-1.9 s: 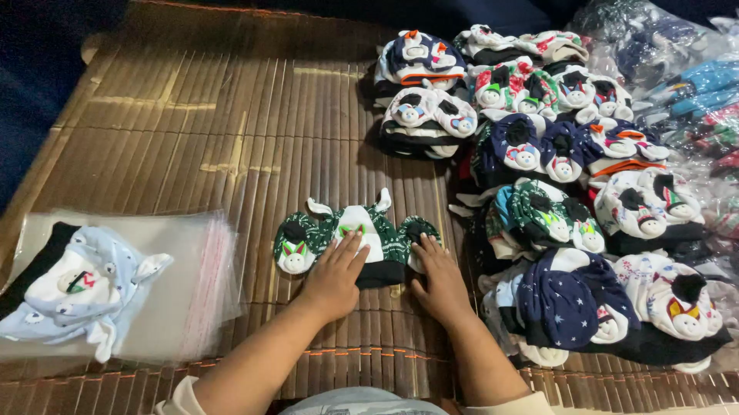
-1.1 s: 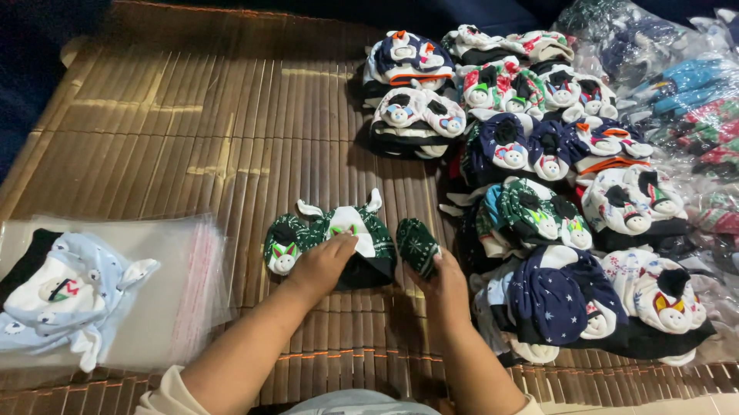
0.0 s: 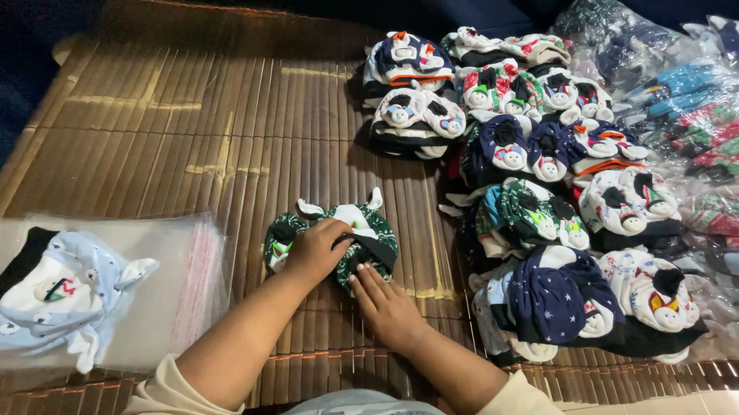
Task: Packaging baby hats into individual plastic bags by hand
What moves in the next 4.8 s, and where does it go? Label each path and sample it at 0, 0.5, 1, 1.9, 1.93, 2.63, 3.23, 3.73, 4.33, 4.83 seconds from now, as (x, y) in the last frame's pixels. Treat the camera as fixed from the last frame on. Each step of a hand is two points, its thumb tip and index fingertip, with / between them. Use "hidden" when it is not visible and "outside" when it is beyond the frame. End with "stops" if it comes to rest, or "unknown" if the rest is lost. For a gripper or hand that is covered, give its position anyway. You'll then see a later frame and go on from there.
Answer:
green and white baby hat with ears: (358, 233) (359, 235) (356, 233) (353, 236) (353, 236) (358, 237) (357, 240) (344, 240) (356, 234) (355, 233)
green baby bootie with animal face: (356, 267) (361, 270) (367, 272) (369, 279) (369, 279) (383, 280) stops
green baby bootie with animal face: (283, 241) (283, 241) (283, 241) (283, 241) (283, 241) (283, 241) (287, 233) (372, 226) (349, 246) (336, 265)
left hand: (346, 242)/(347, 234) (364, 252)/(365, 251) (353, 258)/(370, 239) (333, 267)/(349, 239) (332, 267)/(348, 238) (343, 278)/(342, 243) (347, 258)/(355, 240) (337, 276)/(344, 254) (326, 248)/(328, 242) (328, 238)/(331, 228)
right hand: (363, 305)/(355, 275) (368, 281)/(370, 272) (368, 283)/(371, 265) (380, 274)/(380, 266) (380, 274)/(381, 266) (324, 273)/(328, 250) (280, 253)/(277, 236) (393, 228)/(386, 215) (355, 276)/(348, 253) (333, 286)/(323, 266)

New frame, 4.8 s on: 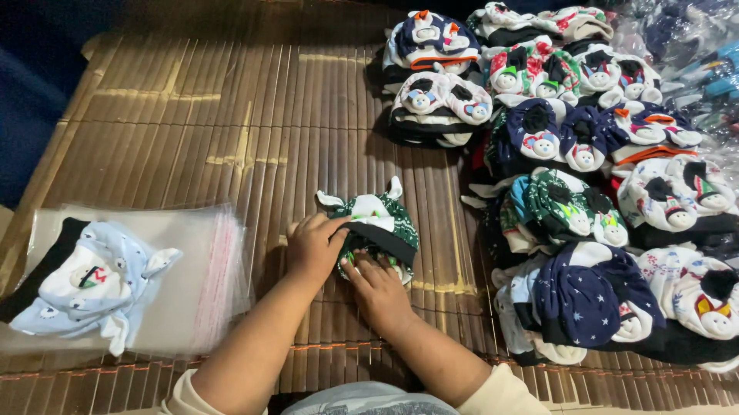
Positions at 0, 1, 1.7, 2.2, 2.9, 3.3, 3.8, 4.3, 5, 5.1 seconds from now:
green baby bootie with animal face: (403, 272) (403, 272) (379, 274) (388, 273) (390, 280) stops
green baby bootie with animal face: (354, 259) (348, 267) (358, 272) (354, 273) (348, 280) stops
left hand: (346, 231)/(350, 221) (341, 250)/(351, 237) (338, 269)/(332, 243) (333, 264)/(336, 246) (326, 253)/(336, 254) (342, 256)/(345, 238) (363, 241)/(343, 201) (361, 241)/(346, 196) (367, 262)/(352, 213) (361, 257)/(345, 212)
right hand: (351, 280)/(341, 259) (347, 295)/(348, 267) (379, 272)/(373, 263) (401, 262)/(395, 249) (411, 266)/(405, 258) (401, 260)/(398, 246) (369, 241)/(378, 210) (369, 247)/(385, 199) (378, 252)/(384, 218) (386, 245)/(392, 214)

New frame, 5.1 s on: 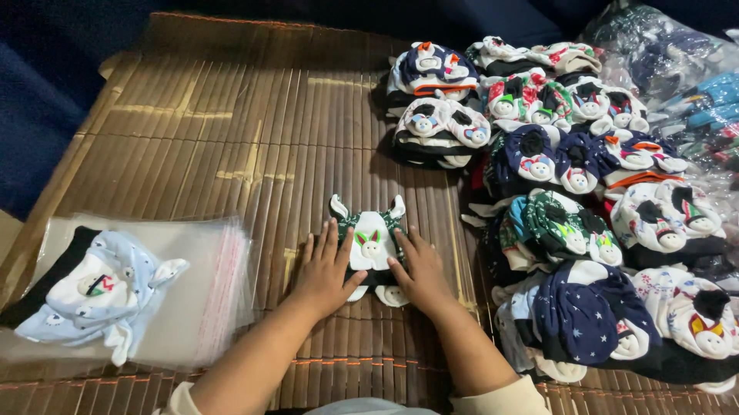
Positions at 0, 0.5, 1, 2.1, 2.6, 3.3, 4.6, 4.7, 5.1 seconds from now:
green and white baby hat with ears: (369, 246) (372, 250) (372, 250) (372, 250) (372, 250) (372, 250) (393, 246) (393, 245) (395, 250)
clear plastic bag: hidden hidden hidden (218, 293) (284, 290) (331, 295) (284, 273) stops
left hand: (364, 272)/(349, 227) (206, 295)/(182, 269) (177, 286)/(171, 279) (180, 289)/(157, 263) (280, 286)/(258, 255) (317, 277)/(292, 251) (386, 287)/(391, 272) (385, 285)/(390, 267) (383, 288)/(377, 266)
right hand: (389, 261)/(395, 231) (413, 257)/(419, 250) (278, 266)/(280, 240) (274, 264)/(265, 266) (336, 278)/(334, 275) (410, 269)/(429, 263) (410, 264)/(412, 239) (399, 272)/(405, 246) (400, 300)/(393, 260)

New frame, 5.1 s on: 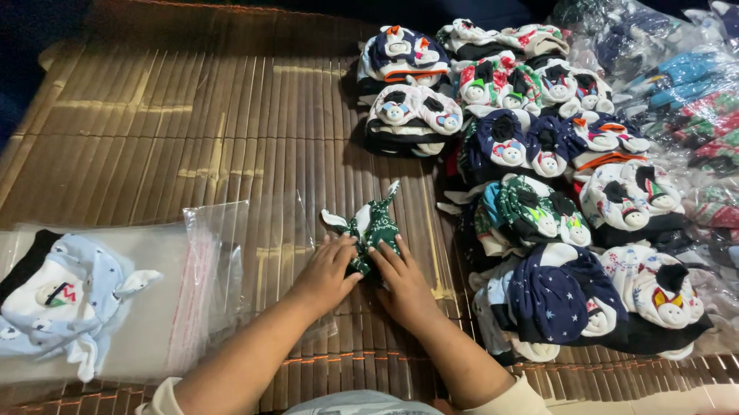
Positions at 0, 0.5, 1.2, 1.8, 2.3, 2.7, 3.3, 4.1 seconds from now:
green and white baby hat with ears: (372, 239) (370, 237) (406, 231) (358, 337) (374, 303) (376, 285) (383, 262) (378, 257)
clear plastic bag: (259, 270) (261, 279) (293, 234) (301, 222) (301, 222) (302, 221) (298, 215) (288, 215)
left hand: (361, 277)/(354, 255) (276, 368)/(276, 314) (322, 302)/(313, 271) (310, 276)/(317, 249) (315, 267)/(315, 247) (320, 272)/(321, 243) (311, 274)/(325, 246) (329, 271)/(332, 252)
right hand: (379, 288)/(370, 248) (389, 287)/(376, 251) (432, 282)/(422, 239) (434, 361)/(378, 330) (425, 325)/(394, 289) (411, 302)/(402, 270) (405, 296)/(411, 258) (395, 289)/(406, 258)

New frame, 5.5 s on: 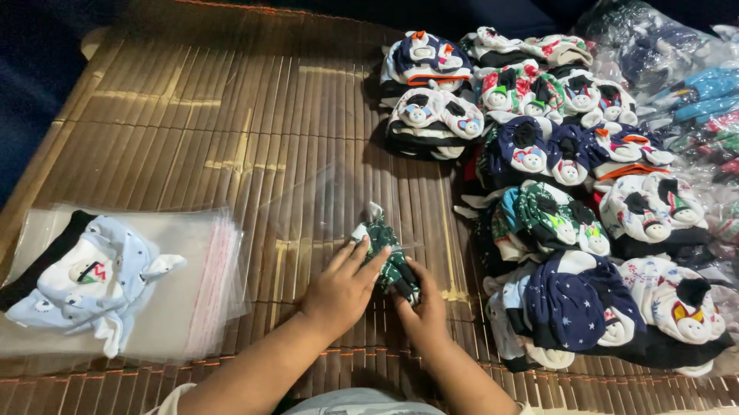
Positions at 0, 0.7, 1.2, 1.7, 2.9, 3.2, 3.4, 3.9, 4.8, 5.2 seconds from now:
green and white baby hat with ears: (386, 256) (358, 239) (361, 248) (345, 229) (340, 218) (338, 215) (338, 214) (349, 223) (352, 228) (357, 227)
green baby bootie with animal face: hidden hidden hidden hidden (374, 250) (369, 251) (368, 250) (376, 261) (374, 274) (378, 272)
green baby bootie with animal face: hidden hidden hidden hidden (330, 256) (328, 257) (326, 255) (332, 262) (340, 274) (337, 271)
clear plastic bag: (337, 225) (349, 240) (353, 241) (348, 237) (344, 241) (341, 242) (342, 241) (353, 251) (351, 264) (357, 263)
left hand: (373, 278)/(387, 249) (382, 293)/(390, 258) (392, 303)/(404, 274) (390, 301)/(401, 272) (371, 310)/(384, 281) (318, 262)/(313, 234) (298, 251)/(286, 230) (297, 253)/(293, 228) (348, 229)/(343, 198) (335, 222)/(329, 194)
right hand: (400, 300)/(408, 262) (374, 291)/(387, 256) (374, 309)/(369, 281) (342, 267)/(338, 240) (370, 337)/(356, 316) (399, 276)/(399, 274) (396, 247)/(401, 244) (404, 258)/(409, 259) (355, 227)/(357, 199) (388, 216)/(391, 201)

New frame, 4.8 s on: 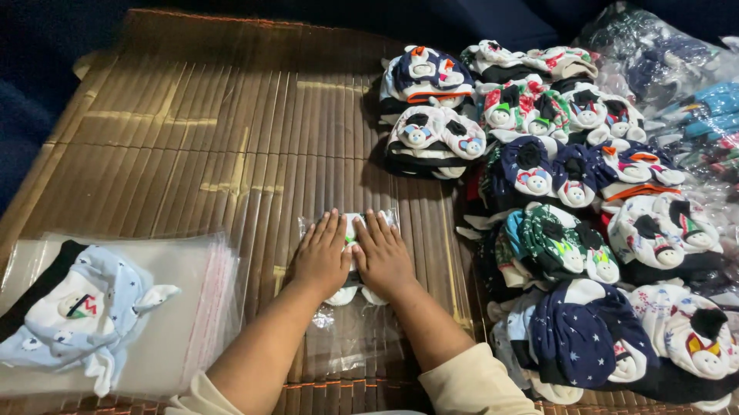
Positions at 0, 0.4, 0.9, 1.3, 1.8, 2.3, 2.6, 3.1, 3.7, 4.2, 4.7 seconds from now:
green and white baby hat with ears: (352, 248) (358, 248) (353, 247) (353, 250) (354, 250) (361, 244) (360, 254) (357, 251) (364, 268) stops
green baby bootie with animal face: (375, 295) (380, 293) (379, 291) (380, 293) (383, 289) (391, 271) (386, 292) (382, 293) (385, 314) (377, 318) (376, 317)
green baby bootie with animal face: (341, 295) (338, 293) (334, 292) (334, 294) (334, 287) (340, 269) (342, 292) (337, 291) (346, 312) stops
clear plastic bag: (352, 285) (357, 284) (356, 283) (356, 286) (357, 273) (362, 253) (362, 262) (358, 260) (364, 278) stops
left hand: (348, 249)/(344, 216) (335, 244)/(329, 214) (306, 304)/(301, 297) (308, 313)/(308, 307) (305, 299)/(306, 297) (308, 280)/(309, 274) (310, 301)/(312, 293) (309, 304)/(308, 297) (336, 276)/(332, 250) (363, 270)/(363, 236) (362, 269)/(362, 238)
right hand: (355, 247)/(358, 218) (389, 236)/(393, 220) (411, 294)/(413, 292) (412, 305)/(411, 303) (414, 298)/(416, 296) (425, 284)/(425, 279) (414, 303)/(416, 299) (416, 292)/(419, 294) (394, 272)/(405, 258) (370, 268)/(373, 239) (369, 269)/(370, 240)

